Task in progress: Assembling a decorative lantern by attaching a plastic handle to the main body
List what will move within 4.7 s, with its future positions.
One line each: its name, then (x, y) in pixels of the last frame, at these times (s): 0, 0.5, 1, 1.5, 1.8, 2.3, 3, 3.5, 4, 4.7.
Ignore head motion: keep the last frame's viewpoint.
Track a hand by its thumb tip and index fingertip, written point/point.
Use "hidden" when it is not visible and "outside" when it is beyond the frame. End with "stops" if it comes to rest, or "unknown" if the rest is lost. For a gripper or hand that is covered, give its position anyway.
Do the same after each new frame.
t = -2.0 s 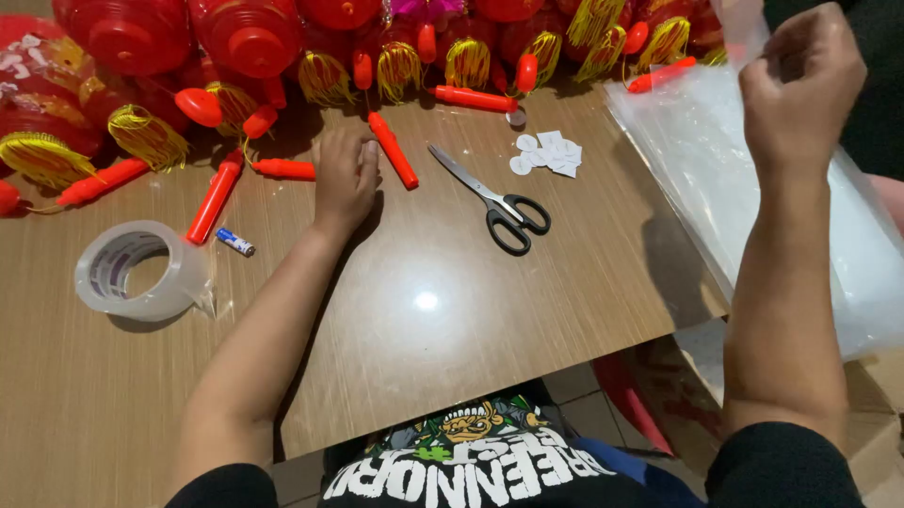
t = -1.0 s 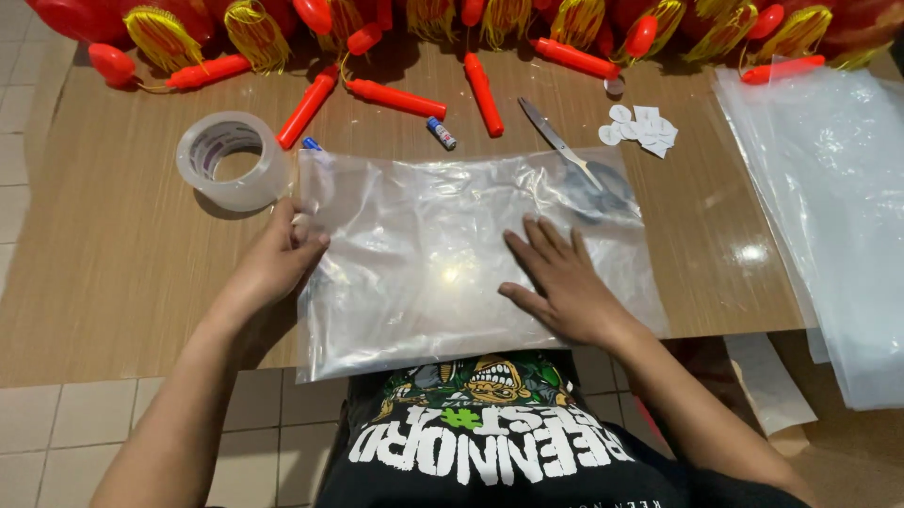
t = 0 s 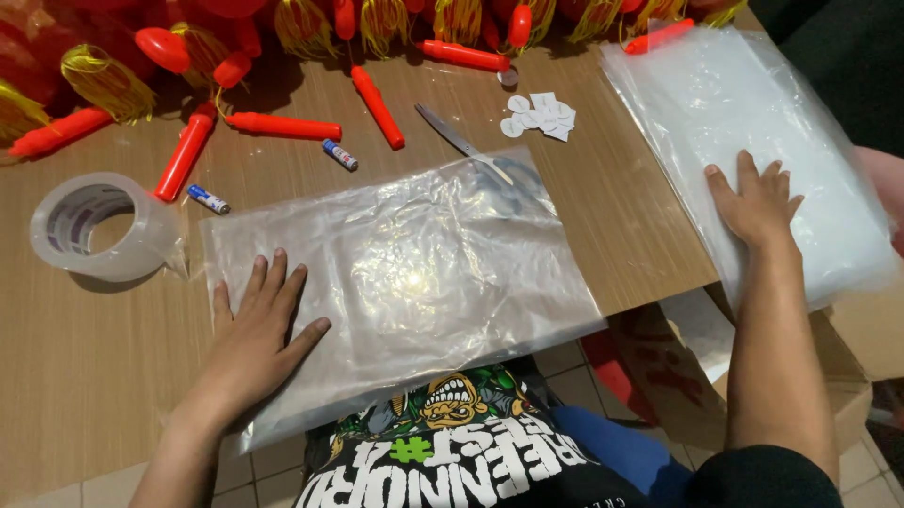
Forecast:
clear plastic bag: (403, 289) (426, 289) stops
black-handled scissors: (483, 159) (483, 159) (488, 151) (526, 150) stops
blue and white battery: (209, 199) (209, 199) (209, 199) (209, 199) (246, 187) (313, 165) (419, 130) (403, 111) (424, 129) (554, 67)
blue and white battery: (340, 154) (340, 154) (340, 154) (340, 154) (337, 154) (460, 94) (548, 55) (545, 53) (537, 59) (537, 59)
left hand: (324, 322)/(302, 268) (337, 321)/(317, 265) (344, 334)/(322, 282) (339, 323)/(322, 272) (224, 212)/(229, 200) (214, 192)/(223, 191) (420, 142)/(414, 136) (407, 131)/(400, 117) (424, 153)/(409, 135) (347, 231)/(343, 201)
right hand: (712, 167)/(743, 154) (580, 119)/(586, 114) (480, 163)/(480, 140) (407, 148)/(404, 119) (324, 170)/(343, 152) (452, 94)/(463, 91) (537, 56)/(548, 52) (533, 67)/(567, 35) (425, 129)/(432, 125) (544, 74)/(563, 62)

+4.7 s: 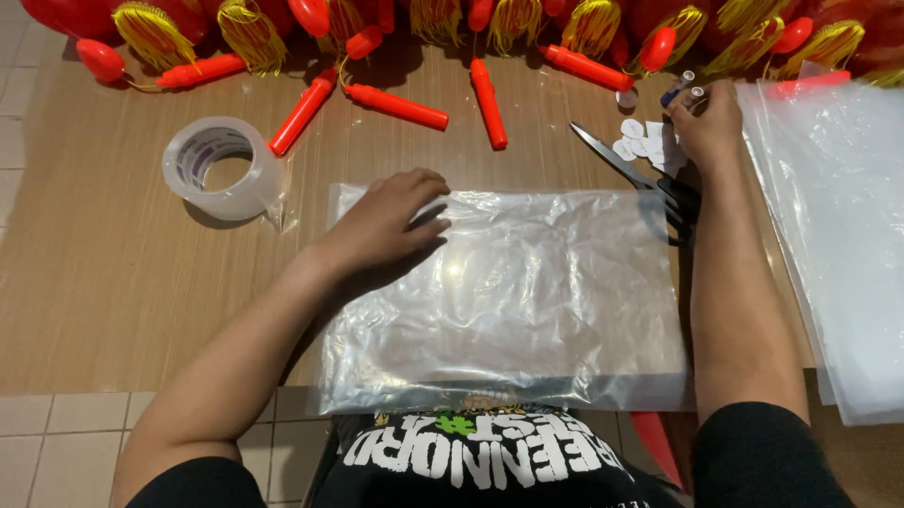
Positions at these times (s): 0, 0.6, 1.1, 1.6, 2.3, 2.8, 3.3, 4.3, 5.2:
red lantern with gold tassel: (92, 14) (92, 14) (92, 14) (85, 21) (18, 22) (74, 18) (184, 11) (378, 101) (359, 132)
red plastic lantern handle: (201, 71) (201, 71) (201, 71) (201, 71) (143, 100) (186, 136) (284, 218) (560, 256) (535, 232)
left hand: (448, 226)/(448, 195) (451, 260)/(457, 212) (444, 253)/(439, 221) (64, 31)/(61, 58) outside unknown
right hand: (672, 106)/(697, 98) (704, 75)/(752, 51) (319, 53)/(329, 43) (367, 124)/(367, 114) (398, 132)/(397, 127) (419, 216)/(414, 201) (387, 202)/(363, 136) (533, 273)/(526, 276) (534, 243)/(520, 228)

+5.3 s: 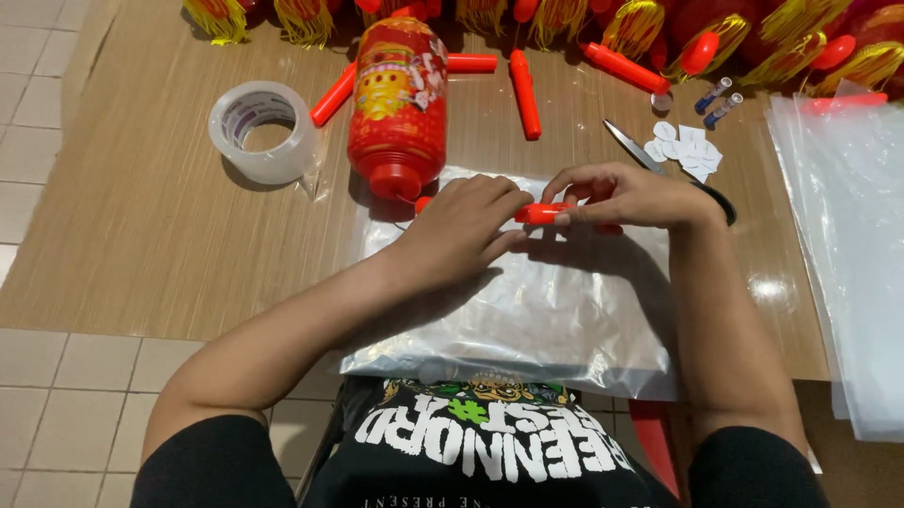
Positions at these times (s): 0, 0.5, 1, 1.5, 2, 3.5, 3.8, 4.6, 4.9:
red lantern with gold tassel: (400, 107) (420, 79) stops
red plastic lantern handle: (565, 216) (565, 205) (576, 191) (589, 185) (586, 176) (584, 180) (581, 182) (576, 189) (580, 190)
left hand: (522, 232)/(521, 207) (534, 214)/(533, 193) (542, 201)/(538, 186) (540, 192)/(538, 193) (531, 188)/(526, 198) stops
right hand: (564, 220)/(550, 205) (564, 203)/(565, 198) (594, 183)/(599, 187) (602, 193)/(606, 174) (617, 175)/(621, 165) (609, 180)/(609, 165) (610, 189)/(613, 169) (601, 196)/(602, 174) (597, 199)/(602, 180)

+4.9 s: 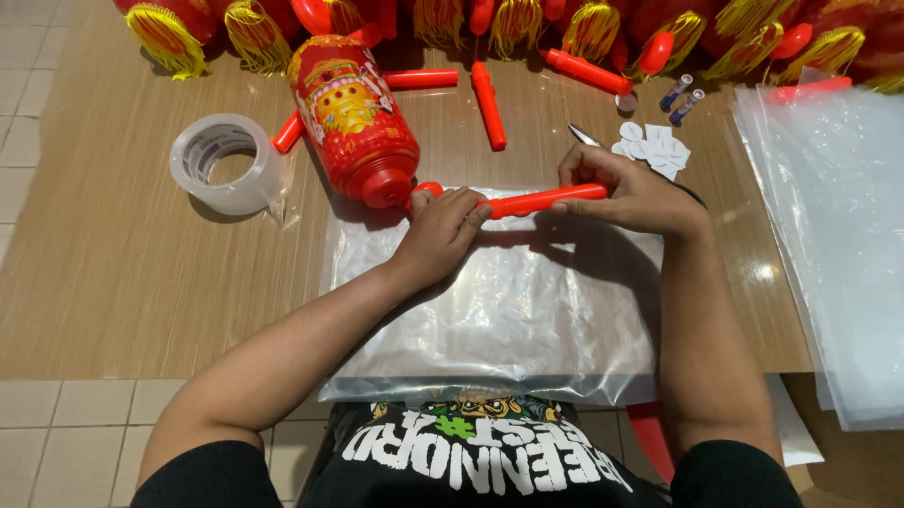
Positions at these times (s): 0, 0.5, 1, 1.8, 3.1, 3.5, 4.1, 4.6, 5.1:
blue and white battery: (686, 106) (686, 106) (686, 106) (686, 106) (686, 106) (645, 131) (573, 176) (548, 164) (506, 154)
blue and white battery: (675, 92) (675, 92) (675, 92) (675, 92) (675, 92) (679, 85) (526, 147) hidden hidden
red plastic lantern handle: (544, 200) (544, 209) (540, 216) (537, 227) (488, 210) (486, 208) stops
left hand: (489, 208)/(485, 216) (491, 211)/(490, 216) (490, 209)/(481, 220) (474, 195)/(460, 225) (499, 228)/(489, 226) (495, 224)/(482, 223) (496, 228)/(490, 214) (483, 227)/(485, 213) (489, 224)/(489, 211)
right hand: (557, 211)/(562, 190) (555, 227)/(560, 206) (549, 233)/(583, 214) (536, 245)/(537, 228) (681, 63)/(711, 43) (660, 78)/(684, 93) (520, 167)/(521, 148) (490, 165)/(488, 128) (444, 140)/(467, 122)

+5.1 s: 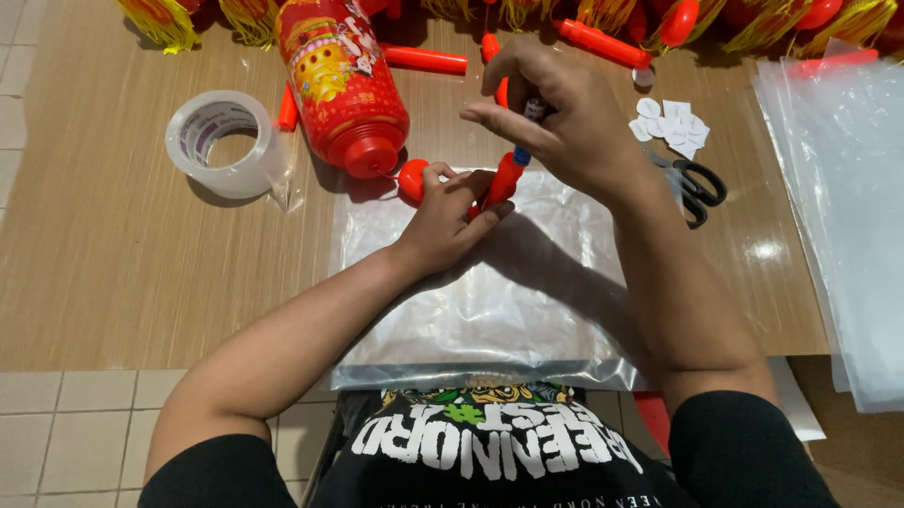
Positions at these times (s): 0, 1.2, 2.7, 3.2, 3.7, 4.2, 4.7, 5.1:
blue and white battery: (528, 133) (540, 112) hidden hidden hidden hidden hidden hidden
red plastic lantern handle: (501, 185) (548, 155) (515, 181) (512, 185) (518, 190) (523, 184) (518, 179) (519, 174)
left hand: (505, 207)/(504, 194) (479, 238)/(485, 213) (490, 197)/(475, 182) (487, 190)/(475, 186) (491, 202)/(483, 186) (492, 195)/(486, 178) (485, 187)/(481, 169) (483, 182)/(477, 163)
right hand: (465, 118)/(489, 98) (545, 144)/(538, 126) (505, 202)/(505, 177) (501, 201)/(501, 180) (500, 200)/(498, 188) (513, 197)/(510, 182) (519, 192)/(519, 181) (522, 184)/(523, 173)

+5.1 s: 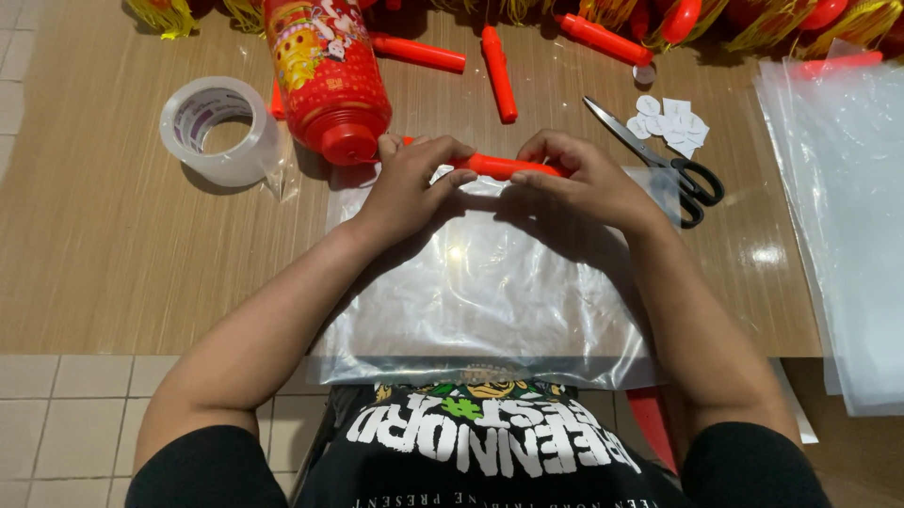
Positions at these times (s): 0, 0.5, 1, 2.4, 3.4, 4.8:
red lantern with gold tassel: (328, 73) (328, 73) (328, 73) (328, 73) (328, 73) (386, 55)
red plastic lantern handle: (514, 169) (516, 165) (510, 171) (527, 208) (525, 209) (590, 126)
left hand: (477, 177)/(472, 158) (481, 174)/(474, 155) (480, 171)/(472, 154) (504, 217)/(503, 192) (492, 203)/(503, 186) (379, 118)/(375, 47)
right hand: (517, 180)/(518, 169) (529, 136)/(539, 161) (525, 139)/(533, 180) (501, 178)/(543, 237) (514, 176)/(529, 237) (586, 104)/(574, 118)

